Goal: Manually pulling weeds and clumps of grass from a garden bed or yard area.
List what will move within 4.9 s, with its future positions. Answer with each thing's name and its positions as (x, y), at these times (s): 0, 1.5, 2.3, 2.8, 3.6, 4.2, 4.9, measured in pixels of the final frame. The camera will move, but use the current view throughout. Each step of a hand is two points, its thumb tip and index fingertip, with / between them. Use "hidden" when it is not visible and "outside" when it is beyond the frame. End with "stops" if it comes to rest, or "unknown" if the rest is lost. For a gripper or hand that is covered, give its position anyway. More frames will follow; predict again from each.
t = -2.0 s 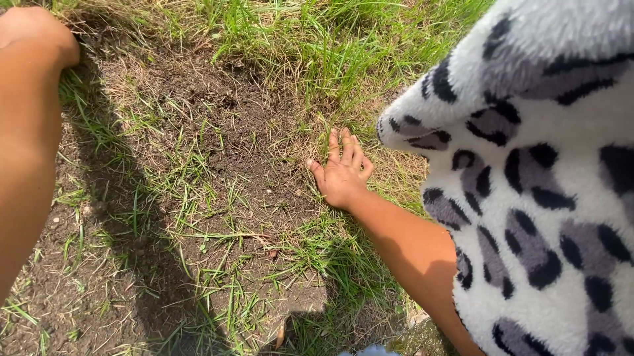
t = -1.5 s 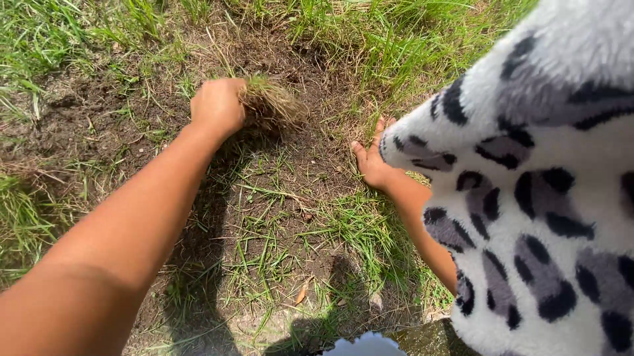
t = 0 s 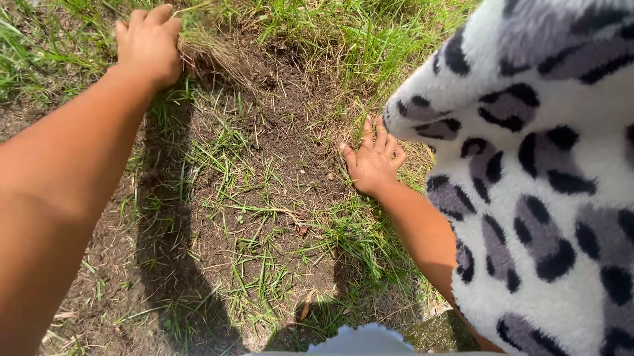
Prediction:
dry grass clump with roots: (203, 51) outside hidden hidden hidden hidden hidden
tuft of green grass: hidden hidden hidden (185, 61) (118, 61) (132, 71) (135, 50)
left hand: (163, 55)/(167, 19) outside (176, 55)/(158, 35) (186, 73)/(181, 80) (99, 76)/(93, 73) (124, 80)/(125, 84) (131, 48)/(126, 42)
right hand: (343, 147)/(370, 120) (232, 191)/(246, 162) (177, 176)/(200, 112) (171, 178)/(198, 112) (180, 179)/(206, 114) (181, 176)/(206, 110) (185, 173)/(207, 106)

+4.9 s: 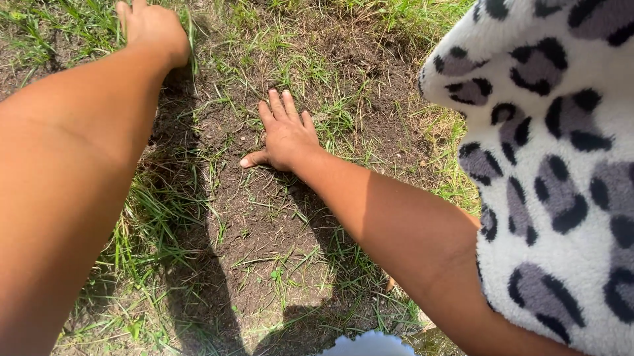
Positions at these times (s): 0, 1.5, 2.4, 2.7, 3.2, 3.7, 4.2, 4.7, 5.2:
small bunch of grass and roots: hidden hidden hidden hidden hidden (241, 220) (250, 226) (271, 240) hidden
left hand: (185, 35)/(179, 28) (85, 166)/(75, 148) (229, 183)/(223, 185) (244, 179)/(235, 173) (240, 209)/(209, 180) (247, 226)/(241, 233) (243, 214)/(254, 233) (252, 208)/(267, 216) (121, 172)/(91, 176)
right hand: (242, 169)/(263, 97) (272, 173)/(288, 167) (358, 202)/(347, 218) (342, 208)/(351, 212) (286, 227)/(265, 190) (334, 210)/(340, 213) (330, 166)/(345, 181) (279, 236)/(271, 222) (281, 233)/(284, 224)

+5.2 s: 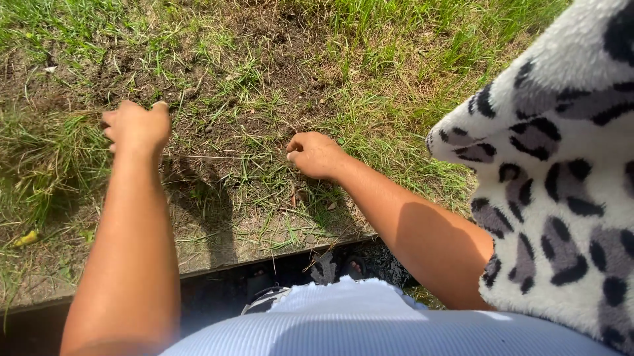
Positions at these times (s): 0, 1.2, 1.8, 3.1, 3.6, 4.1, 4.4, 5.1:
bunch of green and dry grass: hidden (326, 124) (341, 142) (300, 145) (260, 146) (262, 171) (279, 188) (297, 187)
handful of long green grass: hidden hidden hidden (390, 162) (358, 174) (327, 188) (312, 179) (347, 190)
left hand: (161, 108)/(135, 114) (324, 125)/(320, 133) (337, 139)/(332, 151) (303, 135)/(287, 138) (261, 138)/(260, 154) (266, 171)/(265, 178) (287, 186)/(288, 190) (307, 176)/(277, 176)
right hand: (289, 156)/(290, 153) (366, 159)/(364, 163) (347, 134)/(342, 150) (379, 123)/(374, 135) (342, 137)/(340, 149) (295, 194)/(325, 173) (312, 198)/(319, 195) (331, 155)/(339, 162)

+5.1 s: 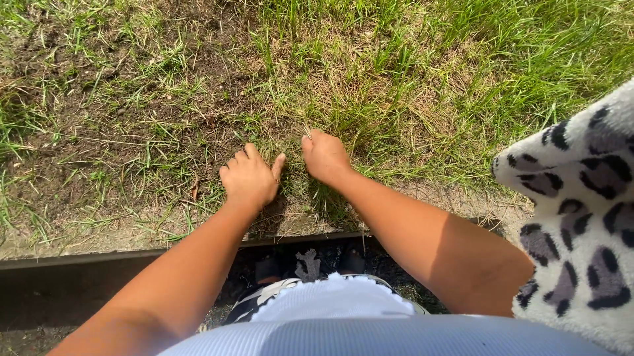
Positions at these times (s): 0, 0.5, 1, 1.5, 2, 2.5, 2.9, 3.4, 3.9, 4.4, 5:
bunch of green and dry grass: (269, 168) (285, 160) (264, 146) (232, 136) (259, 148) (304, 119) (304, 121) (270, 156) (299, 158) (303, 145) (262, 136)
handful of long green grass: (319, 173) (321, 170) (309, 162) (336, 148) (348, 157) (339, 155) (336, 158) (335, 146) (345, 151) (358, 149) (318, 169)
left hand: (279, 157)/(249, 156) (278, 167)/(269, 179) (263, 153)/(257, 162) (231, 136)/(243, 147) (272, 144)/(270, 168) (304, 123)/(305, 103) (305, 129)/(300, 132) (285, 161)/(273, 178) (312, 161)/(300, 183) (313, 145)/(297, 157) (271, 136)/(272, 155)
right hand: (305, 137)/(312, 145) (309, 141)/(315, 153) (302, 144)/(306, 147) (336, 137)/(341, 138) (339, 147)/(351, 153) (324, 147)/(343, 141) (328, 154)/(341, 141) (338, 145)/(345, 153) (343, 146)/(349, 161) (357, 115)/(360, 134) (311, 165)/(326, 145)

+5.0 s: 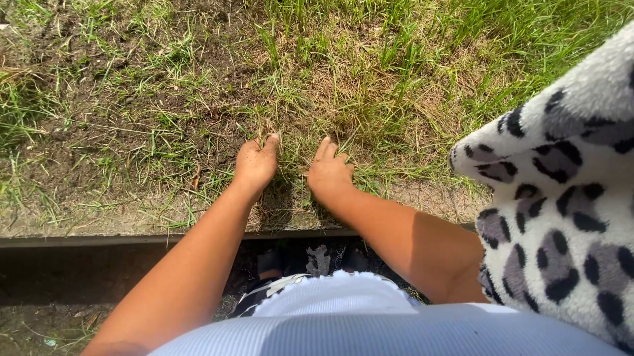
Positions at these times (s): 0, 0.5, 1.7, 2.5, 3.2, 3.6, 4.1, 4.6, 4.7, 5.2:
bunch of green and dry grass: (266, 134) (268, 135) hidden (211, 143) stops
small tuft of weeds: hidden hidden hidden hidden hidden (355, 177) (358, 176) (346, 165) (345, 151) (314, 111)
small tuft of grass: hidden hidden hidden hidden hidden hidden (306, 178) (315, 182) (312, 174) (268, 120)
left hand: (275, 134)/(276, 154) (281, 139)/(281, 158) (238, 125)/(193, 99) (316, 180)/(305, 174) (315, 161)/(305, 170) (314, 178)/(304, 173) (318, 189)/(304, 183) (312, 187)/(306, 183) (312, 183)/(303, 184) (277, 125)/(277, 143)
right hand: (315, 164)/(330, 144) (328, 159)/(336, 169) (312, 179)/(351, 149) (348, 135)/(355, 151) (345, 177)/(375, 172) (359, 181)/(360, 178) (356, 179)/(366, 189) (341, 164)/(349, 177) (345, 143)/(351, 160) (309, 108)/(316, 127)

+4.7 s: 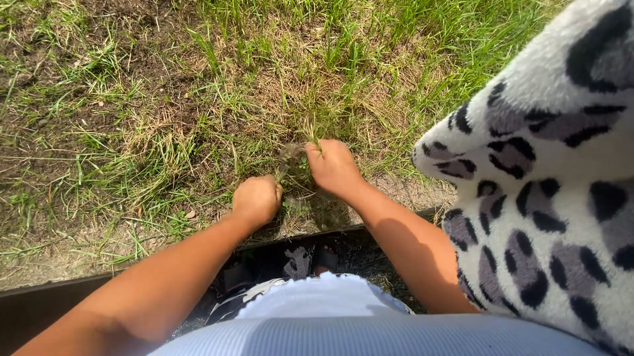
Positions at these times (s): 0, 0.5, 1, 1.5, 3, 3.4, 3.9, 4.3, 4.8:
small tuft of weeds: (309, 153) (272, 115) hidden hidden hidden hidden hidden hidden hidden
small tuft of grass: (279, 180) (224, 127) hidden hidden hidden hidden hidden hidden hidden
wisp of dry grass: hidden hidden hidden hidden hidden (248, 64) (242, 67) (277, 129) (268, 70)
left hand: (280, 189)/(271, 191) (235, 132)/(237, 151) (131, 107)/(91, 107) (241, 108)/(235, 81) (272, 123)/(271, 105) (258, 85)/(257, 63) (248, 89)/(240, 84) (279, 140)/(273, 140) (268, 74)/(273, 56)
right hand: (309, 145)/(317, 162) (266, 112)/(276, 132) (190, 142)/(205, 104) (291, 159)/(312, 117) (312, 151)/(314, 120) (317, 148)/(313, 117) (315, 147)/(313, 117) (313, 146)/(316, 128) (314, 146)/(313, 116)

